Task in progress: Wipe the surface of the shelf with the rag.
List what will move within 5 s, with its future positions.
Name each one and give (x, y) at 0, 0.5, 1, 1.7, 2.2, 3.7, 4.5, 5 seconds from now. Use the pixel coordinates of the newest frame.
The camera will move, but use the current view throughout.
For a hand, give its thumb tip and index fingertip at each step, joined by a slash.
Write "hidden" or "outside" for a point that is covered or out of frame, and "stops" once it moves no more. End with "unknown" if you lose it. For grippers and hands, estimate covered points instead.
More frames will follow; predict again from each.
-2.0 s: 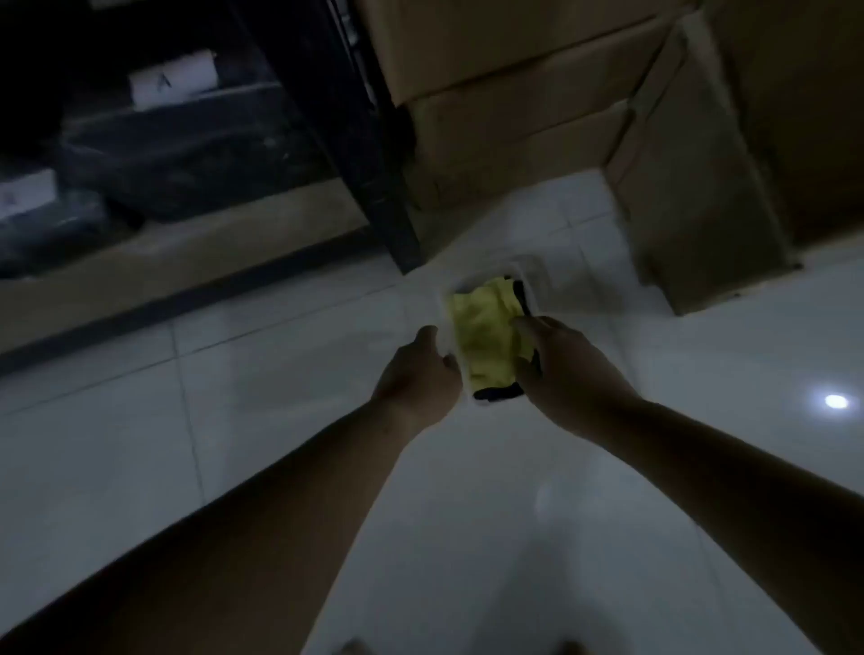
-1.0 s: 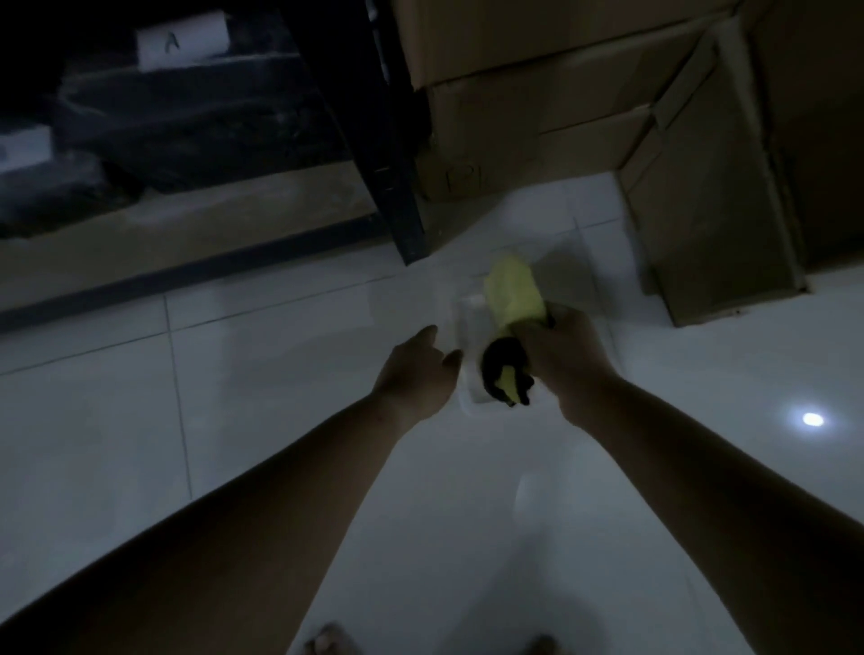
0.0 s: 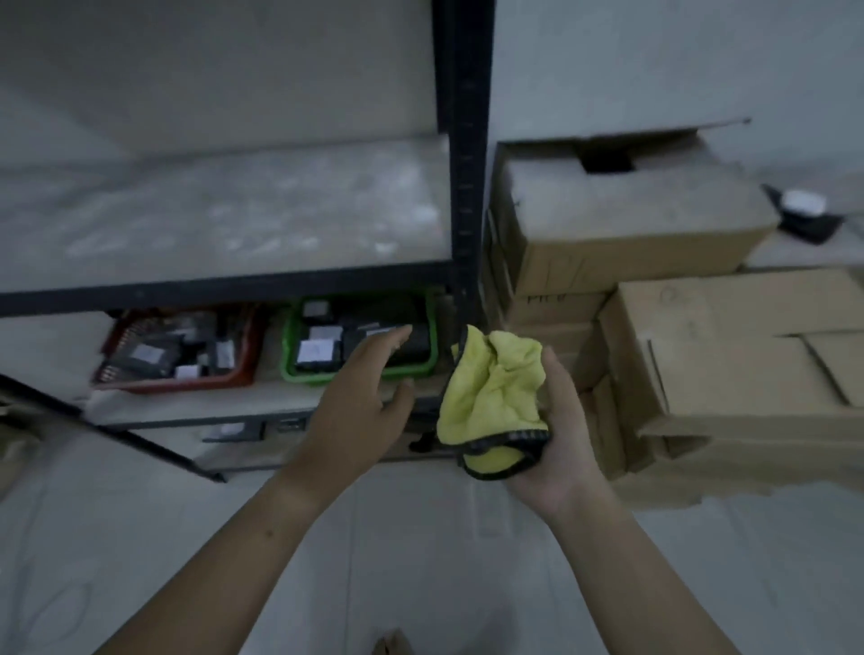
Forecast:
yellow rag with black trim: (494, 398) (419, 294) (425, 169) (350, 203) (346, 209) (417, 145) stops
left hand: (405, 381)/(408, 327) (275, 284)/(284, 257) (280, 266)/(293, 242) (287, 273)/(298, 233) stops
right hand: (529, 355)/(479, 358) (418, 282)/(405, 251) (413, 199)/(426, 165) (365, 213)/(350, 190) (346, 227)/(341, 215) (417, 156)/(435, 133) (413, 149)/(430, 141) (426, 153)/(428, 133)

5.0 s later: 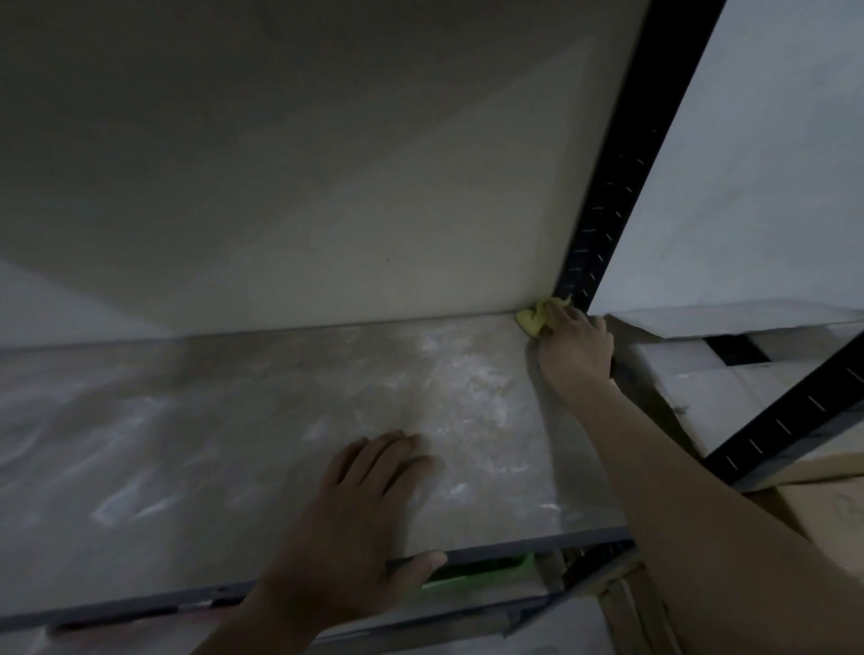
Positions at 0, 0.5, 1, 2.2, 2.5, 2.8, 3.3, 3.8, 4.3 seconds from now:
yellow rag with black trim: (543, 317) (532, 317) (555, 310) (564, 359) (521, 391) (540, 371) (603, 406) (509, 433) (473, 440)
left hand: (440, 554)/(428, 464) (443, 554)/(431, 464) (442, 553)/(428, 464) (441, 553)/(431, 465) (446, 549)/(435, 463) (443, 547)/(432, 463) (441, 550)/(429, 465) (444, 551)/(431, 464) (366, 572)/(348, 451)
right hand: (555, 336)/(548, 308) (543, 327)/(533, 309) (566, 322)/(567, 297) (565, 378)/(564, 354) (542, 404)/(519, 377) (536, 397)/(534, 366) (589, 451)/(593, 410) (518, 467)/(514, 411) (495, 474)/(472, 429)

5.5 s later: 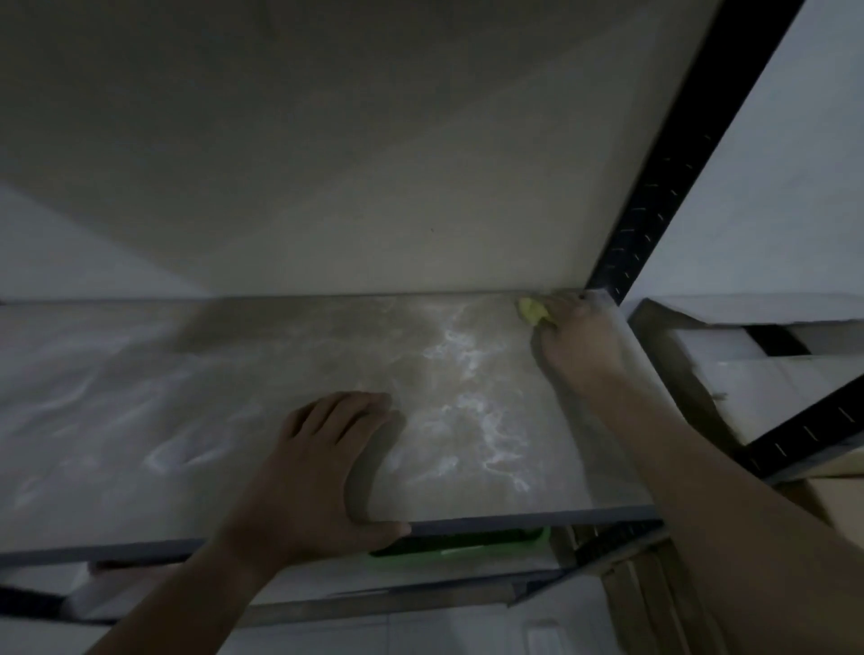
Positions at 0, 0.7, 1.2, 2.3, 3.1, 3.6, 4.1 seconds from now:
yellow rag with black trim: (537, 313) (541, 311) (490, 301) (584, 304) (614, 301) (521, 332) (524, 320)
right hand: (548, 323)/(539, 302) (552, 320)/(553, 310) (498, 316)/(493, 296) (592, 314)/(591, 298) (632, 324)/(623, 292) (530, 348)/(517, 326) (527, 340)/(518, 318)

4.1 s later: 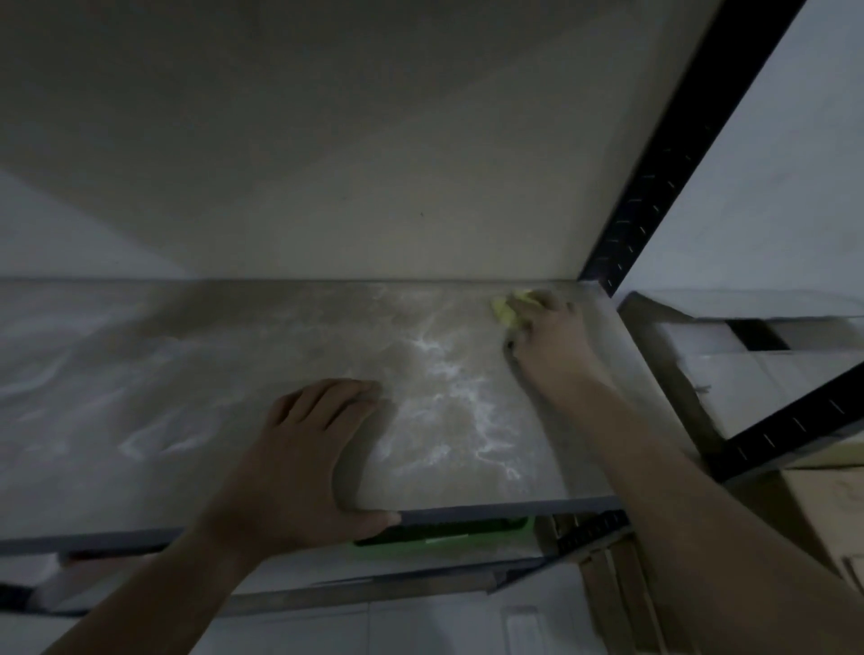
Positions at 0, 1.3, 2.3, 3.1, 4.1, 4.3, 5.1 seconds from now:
yellow rag with black trim: (514, 311) (602, 358) (528, 376) (567, 327) (473, 330) (565, 293) (494, 314)
right hand: (517, 330)/(509, 308) (606, 383)/(609, 358) (548, 402)/(536, 358) (593, 339)/(575, 313) (499, 338)/(470, 327) (569, 307)/(575, 292) (497, 339)/(495, 310)

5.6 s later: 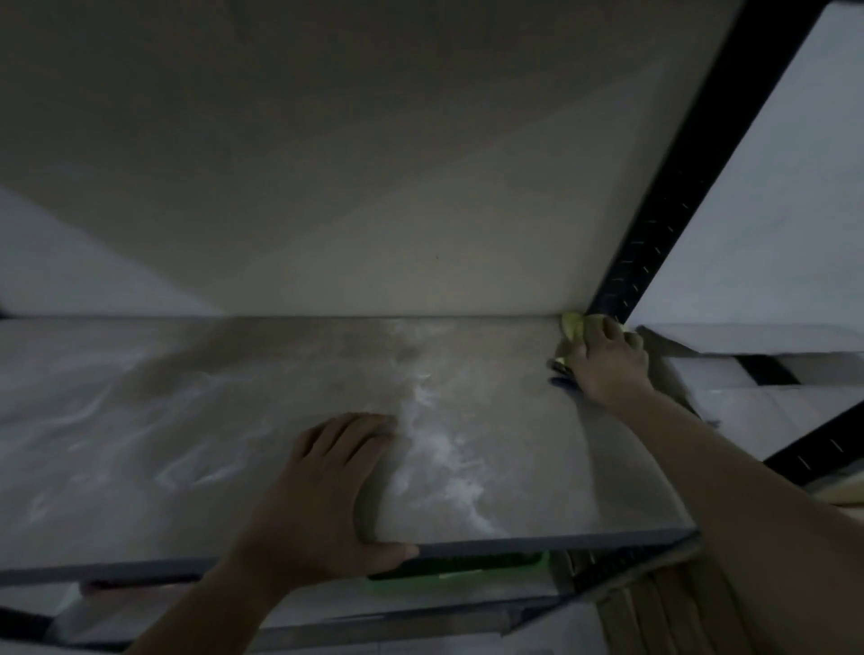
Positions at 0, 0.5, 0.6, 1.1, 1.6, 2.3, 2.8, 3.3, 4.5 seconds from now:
yellow rag with black trim: (578, 332) (432, 377) (416, 385) (523, 370) (581, 387) (598, 419) (378, 423) (486, 368) (532, 331)
left hand: (419, 548)/(396, 435) (417, 551)/(396, 442) (417, 550)/(395, 439) (278, 504)/(266, 438) (284, 509)/(269, 444) (276, 512)/(260, 453) (267, 505)/(270, 447) (266, 496)/(270, 446) (265, 489)/(267, 441)
right hand: (582, 342)/(592, 328) (452, 387)/(440, 368) (439, 390)/(418, 366) (520, 406)/(520, 373) (586, 415)/(588, 388) (601, 436)/(612, 409) (393, 447)/(391, 407) (488, 394)/(487, 367) (532, 343)/(535, 317)

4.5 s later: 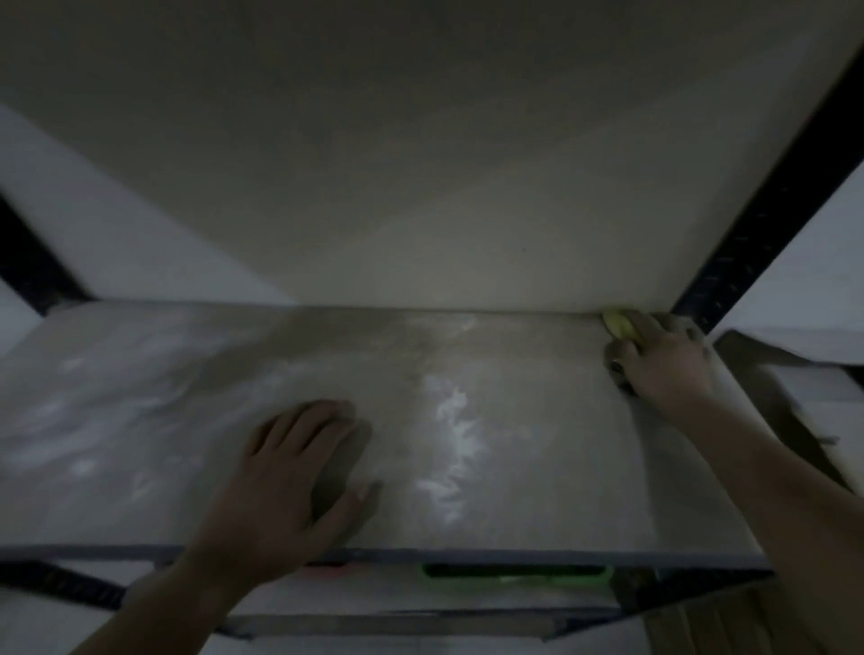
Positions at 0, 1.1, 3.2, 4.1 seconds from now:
yellow rag with black trim: (624, 330) (436, 347) (488, 387) (663, 337)
right hand: (624, 342)/(626, 314) (451, 349)/(425, 331) (499, 397)/(483, 369) (668, 354)/(666, 350)

